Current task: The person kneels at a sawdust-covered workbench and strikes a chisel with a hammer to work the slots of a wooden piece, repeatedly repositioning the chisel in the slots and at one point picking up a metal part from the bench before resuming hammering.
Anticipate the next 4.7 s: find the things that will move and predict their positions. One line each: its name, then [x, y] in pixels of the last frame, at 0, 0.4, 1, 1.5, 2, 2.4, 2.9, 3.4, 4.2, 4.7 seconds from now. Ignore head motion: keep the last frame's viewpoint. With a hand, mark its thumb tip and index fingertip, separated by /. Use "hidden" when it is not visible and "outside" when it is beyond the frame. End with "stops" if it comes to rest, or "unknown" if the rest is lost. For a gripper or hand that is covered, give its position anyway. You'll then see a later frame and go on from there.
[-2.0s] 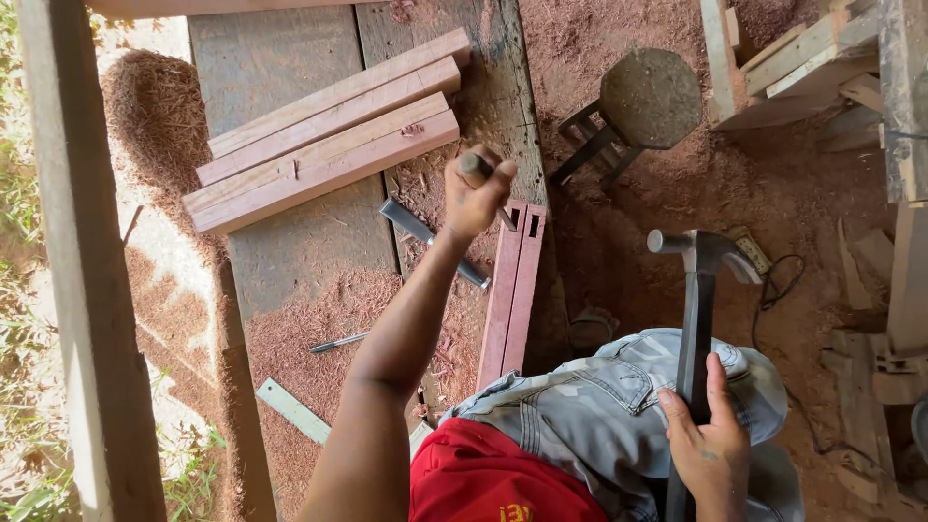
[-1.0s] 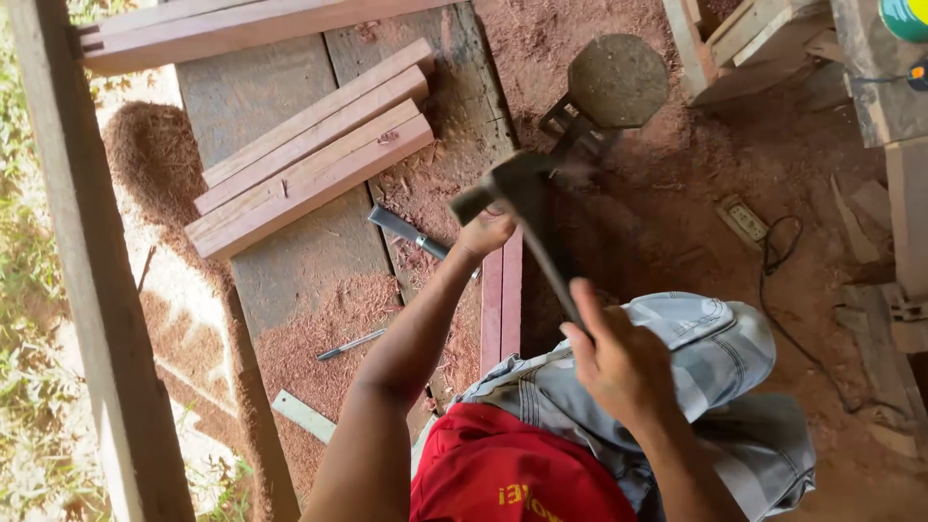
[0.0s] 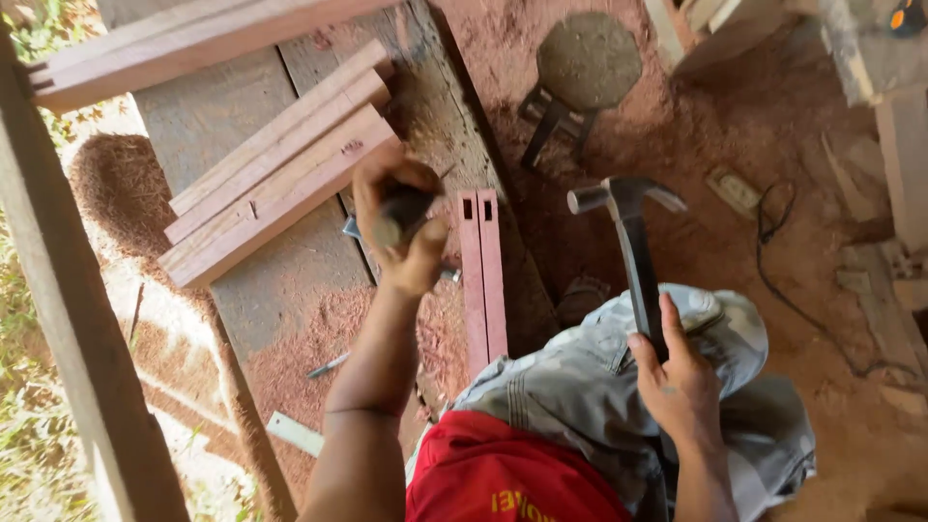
claw hammer with black handle: [639, 273] [636, 275] [630, 276] [669, 277] [597, 222] [520, 255] [644, 263] [637, 271] [527, 250] [624, 230]
narrow chisel with wooden handle: [399, 218] [419, 162] [435, 157] [456, 181] [459, 179] [456, 215] [464, 94] [426, 107] [452, 147] [466, 169]
left hand: [447, 203]/[417, 185] [449, 142]/[440, 153] [463, 137]/[448, 153] [481, 163]/[466, 175] [482, 163]/[473, 161] [482, 214]/[468, 222] [490, 71]/[482, 88] [457, 82]/[437, 113] [482, 162]/[471, 173] [490, 150]/[478, 162]
right hand: [634, 338]/[665, 294] [628, 335]/[662, 292] [620, 346]/[654, 301] [628, 364]/[690, 335] [584, 331]/[611, 287] [539, 326]/[547, 278] [627, 325]/[659, 284] [619, 328]/[655, 286] [538, 319]/[550, 282] [578, 319]/[587, 314]

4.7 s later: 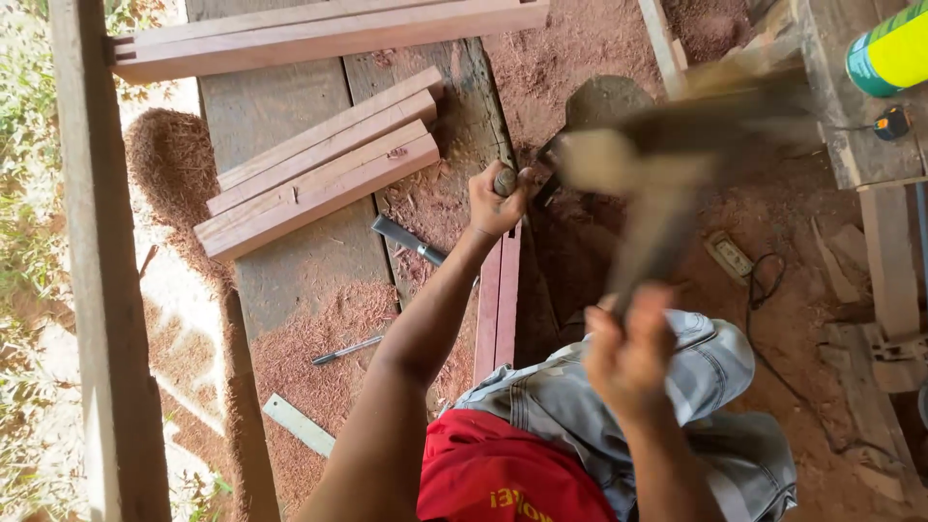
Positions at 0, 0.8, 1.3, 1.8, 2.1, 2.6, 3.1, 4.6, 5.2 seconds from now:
claw hammer with black handle: [652, 232] [700, 300] [703, 310] [696, 306] [707, 321] [711, 326] [695, 320] [666, 321] [708, 295]
narrow chisel with wooden handle: [505, 184] [508, 141] [497, 150] [492, 140] [484, 111] [496, 114] [469, 121] [478, 128] [505, 236]
left hand: [528, 170]/[516, 179] [532, 132]/[509, 149] [523, 135]/[497, 156] [514, 119]/[493, 141] [502, 90]/[498, 86] [502, 75]/[504, 88] [504, 110]/[491, 112] [507, 124]/[499, 113] [530, 224]/[510, 234]
right hand: [603, 308]/[614, 301] [672, 346]/[710, 316] [675, 356]/[710, 327] [673, 355]/[709, 326] [681, 368]/[718, 339] [683, 372]/[721, 344] [668, 370]/[705, 338] [643, 376]/[679, 342] [653, 367]/[699, 326]

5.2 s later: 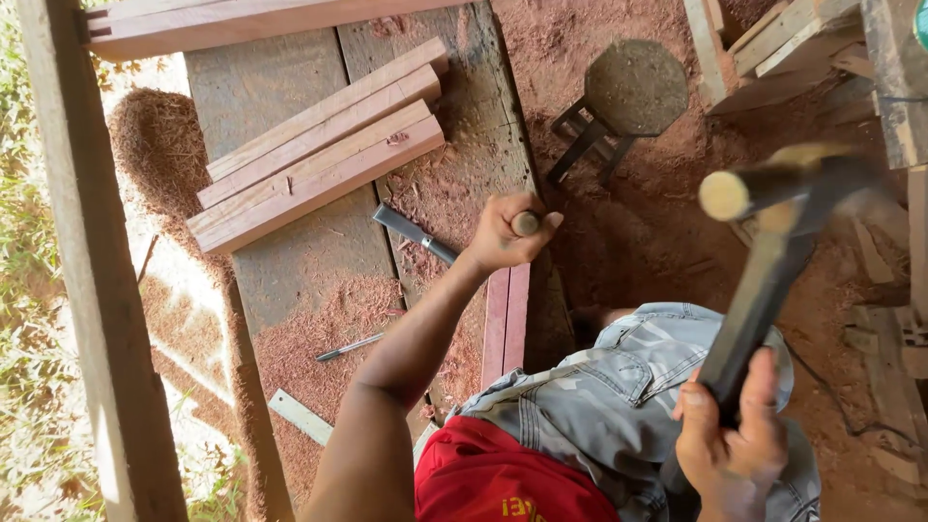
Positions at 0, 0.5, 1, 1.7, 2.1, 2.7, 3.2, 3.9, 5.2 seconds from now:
claw hammer with black handle: [754, 304] [606, 286] [575, 288] [719, 306] [705, 301] [688, 299] [746, 281] [691, 298] [715, 314]
narrow chisel with wooden handle: [523, 225] hidden hidden [555, 270] [569, 235] [494, 147] [546, 182] [536, 211] [488, 156]
left hand: [551, 211]/[529, 222] [548, 229]/[541, 227] [546, 229]/[550, 220] [562, 290]/[548, 288] [560, 273]/[546, 278] [509, 130]/[500, 136] [563, 170]/[543, 173] [545, 193]/[527, 205] [539, 149]/[509, 160]
right hand: [685, 381]/[740, 338] [604, 368]/[628, 323] [585, 363]/[607, 318] [691, 359]/[736, 329] [680, 359]/[723, 324] [663, 359]/[707, 325] [688, 358]/[740, 328] [670, 361]/[710, 325] [690, 380]/[737, 347]

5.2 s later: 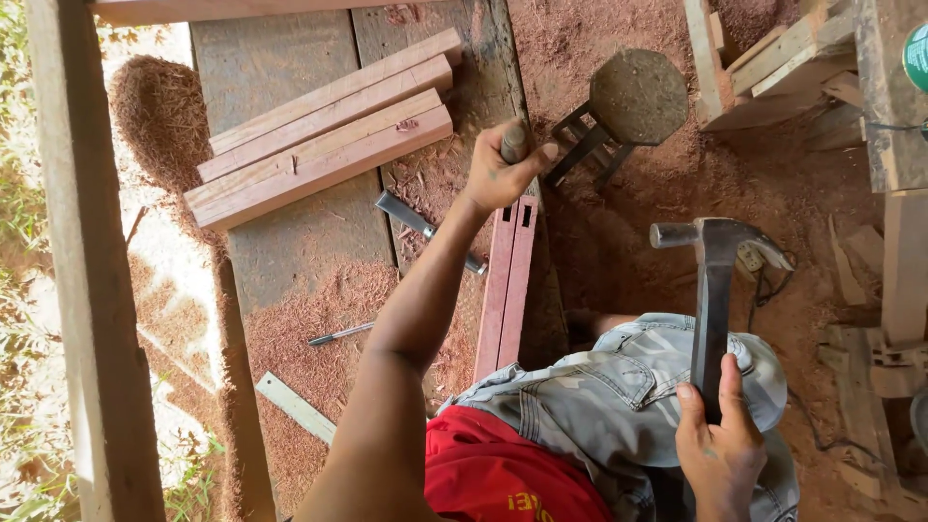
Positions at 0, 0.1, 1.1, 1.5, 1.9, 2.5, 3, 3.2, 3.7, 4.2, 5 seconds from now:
claw hammer with black handle: [710, 322] [714, 319] [727, 313] [751, 314] [739, 319] [701, 307] [691, 306] [690, 311] [693, 314] stops
narrow chisel with wooden handle: [513, 148] [514, 152] [537, 139] [534, 86] [518, 112] [421, 294] [411, 296] stops
wide chisel with black handle and metal cap: [428, 231] [428, 231] [428, 231] [428, 231] [428, 231] [428, 231] [437, 230] [435, 195] [551, 156] [570, 180] [584, 179]
left hand: [553, 149]/[522, 158] [555, 152]/[525, 162] [559, 130]/[532, 145] [553, 56]/[544, 74] [562, 88]/[540, 49] [435, 333]/[455, 322] [454, 254]/[471, 233] [442, 204]/[443, 183] [578, 165]/[572, 128] [599, 188]/[594, 178] [613, 190]/[599, 186]
right hand: [683, 384]/[730, 355] [685, 386]/[735, 357] [692, 374]/[751, 344] [711, 368]/[767, 346] [709, 375]/[756, 347] [686, 376]/[726, 342] [681, 372]/[722, 336] [678, 373]/[717, 337] [681, 376]/[723, 339] stops

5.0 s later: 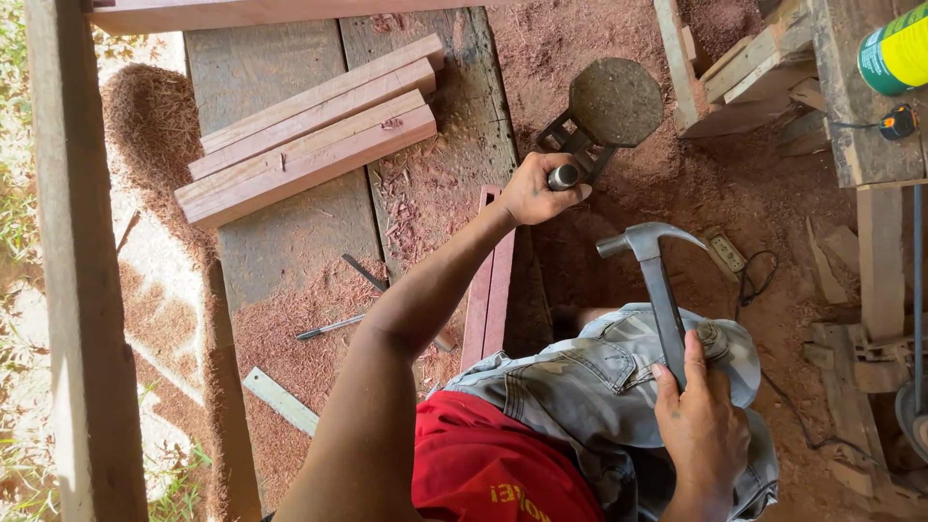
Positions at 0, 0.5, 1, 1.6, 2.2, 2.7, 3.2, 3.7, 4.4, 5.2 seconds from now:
claw hammer with black handle: [666, 312] [664, 312] [663, 309] [664, 310] [666, 311] [666, 313] [668, 312] [728, 263] [635, 251] [562, 270]
wide chisel with black handle and metal cap: [558, 180] [558, 181] [558, 181] [556, 171] [553, 180] [550, 178] [543, 183] [537, 185] [536, 193] [529, 208]
left hand: [586, 191]/[573, 188] [583, 192]/[571, 188] [581, 195]/[567, 189] [579, 184]/[577, 176] [577, 198]/[558, 192] [576, 193]/[559, 188] [569, 199]/[553, 195] [561, 199]/[544, 197] [559, 205]/[549, 202] [545, 211]/[539, 206]
right hand: [655, 369]/[694, 333] [655, 371]/[694, 333] [654, 370]/[694, 333] [653, 372]/[695, 338] [657, 374]/[698, 337] [659, 374]/[698, 337] [663, 374]/[702, 339] [670, 340]/[720, 302] [614, 332]/[644, 304] [569, 341]/[591, 297]

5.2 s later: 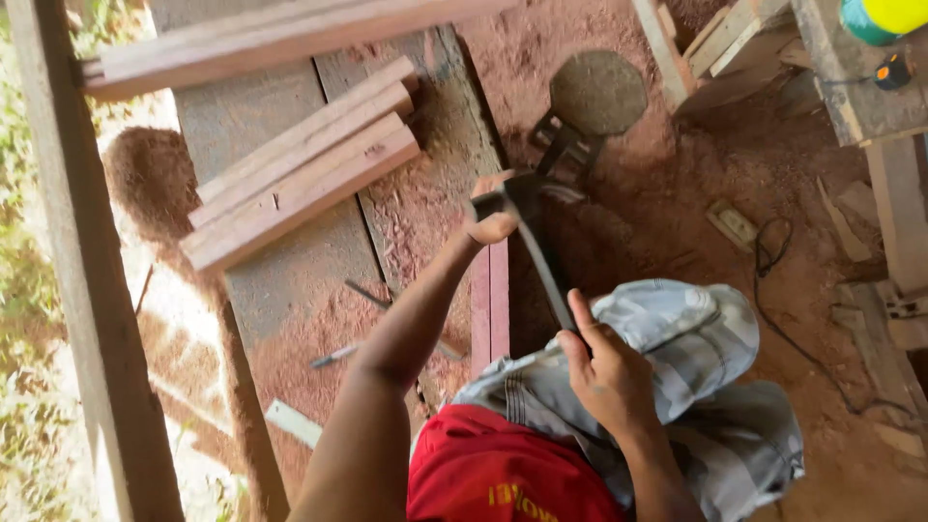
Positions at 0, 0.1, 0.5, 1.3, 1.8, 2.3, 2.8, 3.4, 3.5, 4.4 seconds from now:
claw hammer with black handle: [545, 268] [577, 278] [709, 339] [542, 252] [534, 254] [662, 314] [666, 321] [767, 285] [792, 313] [536, 255]
wide chisel with black handle and metal cap: [507, 212] [506, 214] [512, 178] hidden hidden [506, 145] [521, 162] [495, 196] stops
left hand: [528, 212]/[522, 208] [526, 215]/[515, 205] [540, 185]/[526, 187] [527, 204]/[510, 201] [524, 202]/[517, 195] [539, 143]/[526, 154] [550, 169]/[544, 166] [524, 197]/[505, 201] [526, 199]/[507, 203] [519, 206]/[510, 195]
right hand: [562, 337]/[577, 291] [584, 342]/[613, 295] [654, 370]/[693, 334] [547, 313]/[562, 264] [542, 305]/[554, 254] [645, 344]/[677, 306] [649, 350]/[680, 312] [696, 330]/[769, 290] [701, 326]/[782, 299] [546, 315]/[559, 265]

